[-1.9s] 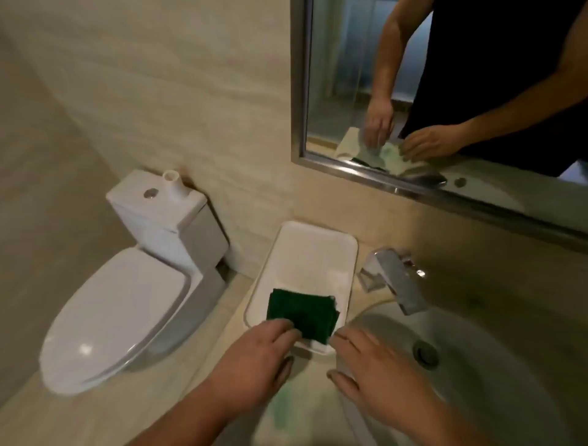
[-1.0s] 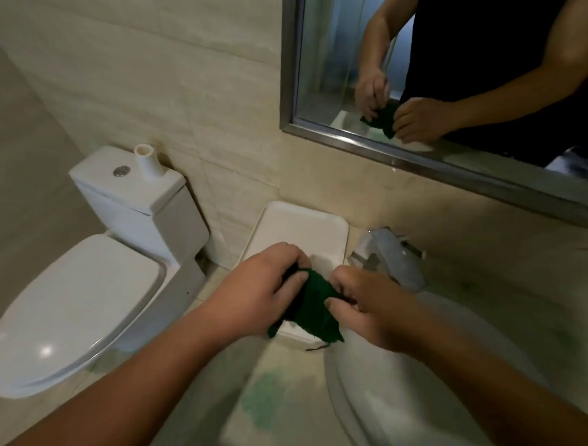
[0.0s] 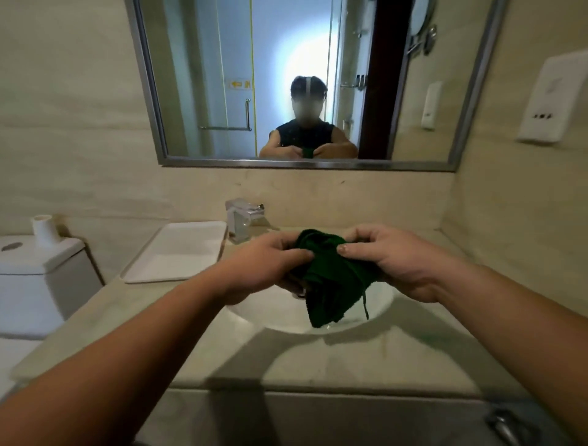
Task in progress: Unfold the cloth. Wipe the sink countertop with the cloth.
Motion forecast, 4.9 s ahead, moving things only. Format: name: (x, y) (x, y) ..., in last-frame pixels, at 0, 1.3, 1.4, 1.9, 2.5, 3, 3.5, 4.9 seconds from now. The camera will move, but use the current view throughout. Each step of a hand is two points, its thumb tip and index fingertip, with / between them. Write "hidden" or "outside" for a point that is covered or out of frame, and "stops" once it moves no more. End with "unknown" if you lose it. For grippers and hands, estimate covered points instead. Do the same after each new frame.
dark green cloth: (331, 276) (424, 304) (441, 290) (569, 308) (486, 317) (350, 312) (426, 333) (441, 285)
left hand: (309, 254)/(325, 249) (419, 235)/(440, 216) (424, 240)/(447, 228) (427, 336)/(408, 302) (412, 369)/(373, 331) (365, 401)/(332, 348) (361, 407)/(331, 344) (396, 387)/(358, 328)
right hand: (338, 251)/(337, 255) (447, 263)/(420, 256) (446, 286)/(425, 270) (541, 273)/(555, 259) (476, 327)/(478, 303) (353, 291)/(350, 291) (432, 344)/(427, 310) (446, 281)/(436, 263)

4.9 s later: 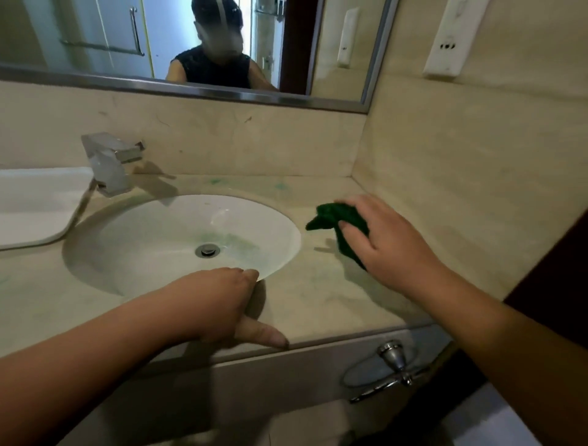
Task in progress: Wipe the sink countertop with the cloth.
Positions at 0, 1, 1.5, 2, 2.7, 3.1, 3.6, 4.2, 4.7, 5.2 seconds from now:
dark green cloth: (342, 228) (382, 231) (333, 228) (288, 233) (296, 233) (373, 216) (359, 203) (315, 201) (273, 204) (335, 212)
left hand: (290, 343)/(257, 284) (313, 312)/(275, 285) (299, 313)/(257, 290) (280, 301)/(261, 286) (297, 299)/(260, 281) (308, 259)/(303, 231) (319, 238)/(310, 218) (242, 210)/(246, 184) (236, 213)/(246, 184) (233, 213)/(247, 184)
right hand: (346, 223)/(338, 204) (384, 239)/(388, 243) (324, 211)/(319, 196) (289, 231)/(287, 227) (290, 235)/(291, 231) (364, 201)/(365, 195) (362, 220)/(365, 223) (320, 187)/(309, 181) (276, 207)/(269, 200) (322, 195)/(323, 191)

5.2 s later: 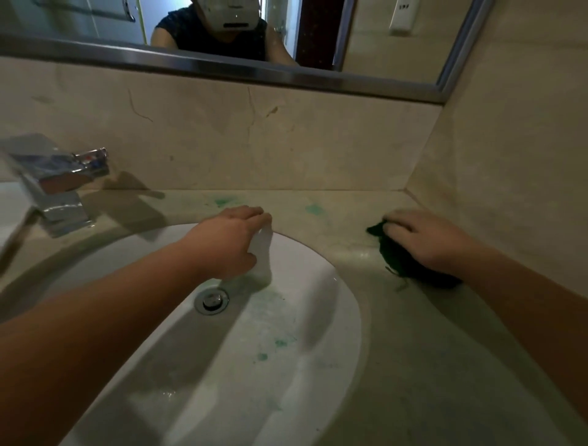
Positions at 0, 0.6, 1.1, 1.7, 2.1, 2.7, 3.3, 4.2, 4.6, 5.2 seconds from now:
dark green cloth: (404, 257) (377, 211) (389, 211) (325, 259) (369, 201) (403, 217) (295, 243) (251, 194) (198, 208) (207, 233)
left hand: (250, 256)/(271, 210) (258, 239)/(284, 209) (246, 236)/(269, 206) (223, 230)/(264, 206) (230, 233)/(266, 206) (230, 231)/(265, 206) (221, 239)/(257, 201) (95, 267)/(131, 213) (88, 269)/(129, 215) (87, 256)/(125, 212)
right hand: (385, 231)/(382, 222) (382, 210)/(373, 191) (390, 212)/(388, 199) (329, 236)/(305, 234) (359, 213)/(361, 203) (405, 219)/(400, 209) (315, 239)/(291, 237) (255, 201)/(243, 191) (224, 197)/(203, 205) (201, 201)/(200, 185)

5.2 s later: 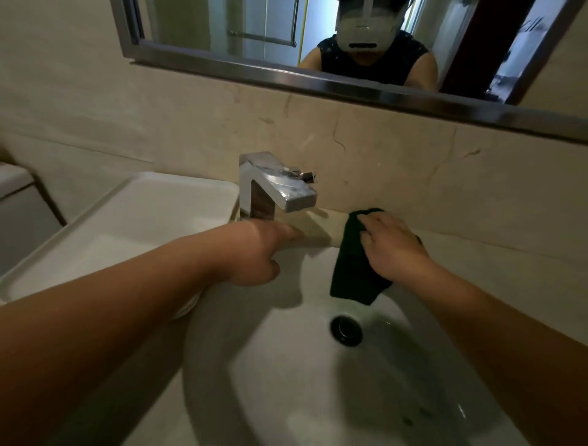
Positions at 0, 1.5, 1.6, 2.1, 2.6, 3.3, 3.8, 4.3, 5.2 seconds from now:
dark green cloth: (360, 262) (420, 276) (456, 292) (477, 262) (365, 227) outside outside hidden outside
left hand: (274, 263)/(306, 229) (282, 269)/(291, 240) (283, 273)/(290, 243) (285, 275)/(290, 241) (284, 272)/(293, 240) (362, 419)/(376, 365) outside unknown
right hand: (365, 230)/(361, 212) (384, 254)/(388, 223) (422, 276)/(445, 251) (470, 242)/(484, 229) (360, 241)/(362, 228) outside outside unknown

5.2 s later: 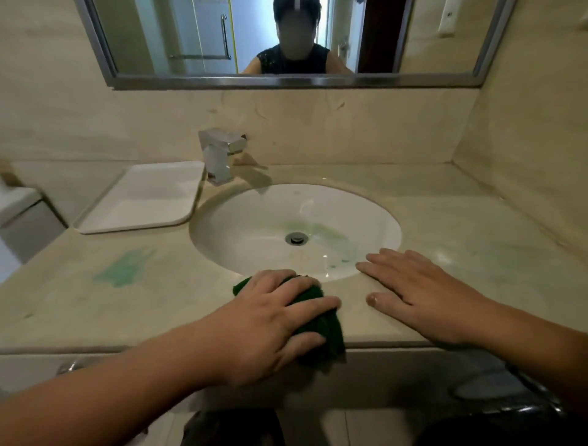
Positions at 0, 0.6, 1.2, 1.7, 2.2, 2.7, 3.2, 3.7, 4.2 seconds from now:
dark green cloth: (311, 317) (327, 305) (282, 351) (206, 254) (126, 325) (279, 288) outside (75, 286) (196, 238)
left hand: (323, 336)/(339, 293) (343, 319)/(351, 284) (296, 368)/(326, 321) (211, 235)/(192, 235) (141, 337)/(126, 274) (284, 270)/(275, 262) outside (98, 293)/(116, 252) (188, 205)/(187, 183)
right hand: (375, 293)/(357, 261) (374, 292)/(358, 258) (349, 288)/(332, 260) (342, 286)/(327, 263) (375, 323)/(349, 286) (324, 304)/(307, 271) (120, 249)/(136, 205) (279, 334)/(268, 266) (268, 333)/(261, 265)

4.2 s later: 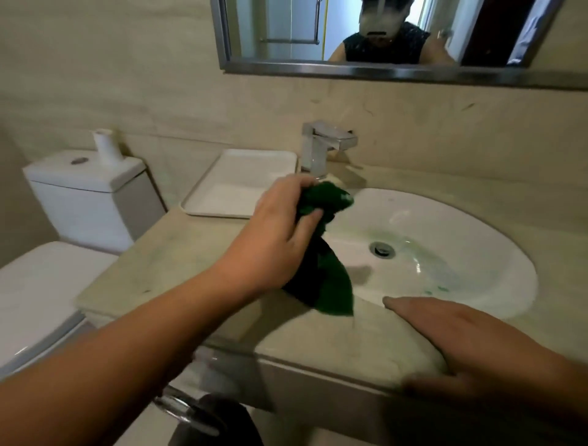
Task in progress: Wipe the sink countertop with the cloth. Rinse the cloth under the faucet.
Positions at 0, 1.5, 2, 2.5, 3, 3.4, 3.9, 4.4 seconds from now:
dark green cloth: (320, 250) (151, 224) (194, 245) (272, 249) (176, 294) (297, 262) (376, 244) (345, 228)
left hand: (316, 213)/(320, 189) (139, 229)/(143, 212) (254, 248)/(252, 219) (246, 229)/(261, 220) (245, 346)/(245, 286) (355, 291)/(348, 263) (398, 189)/(407, 202) (355, 166)/(352, 173)
right hand: (400, 384)/(379, 291) (335, 381)/(333, 272) (334, 381)/(334, 271) (340, 385)/(337, 273) (339, 387)/(334, 279) (371, 298)/(340, 276) (404, 208)/(401, 190) (373, 151)/(372, 158)

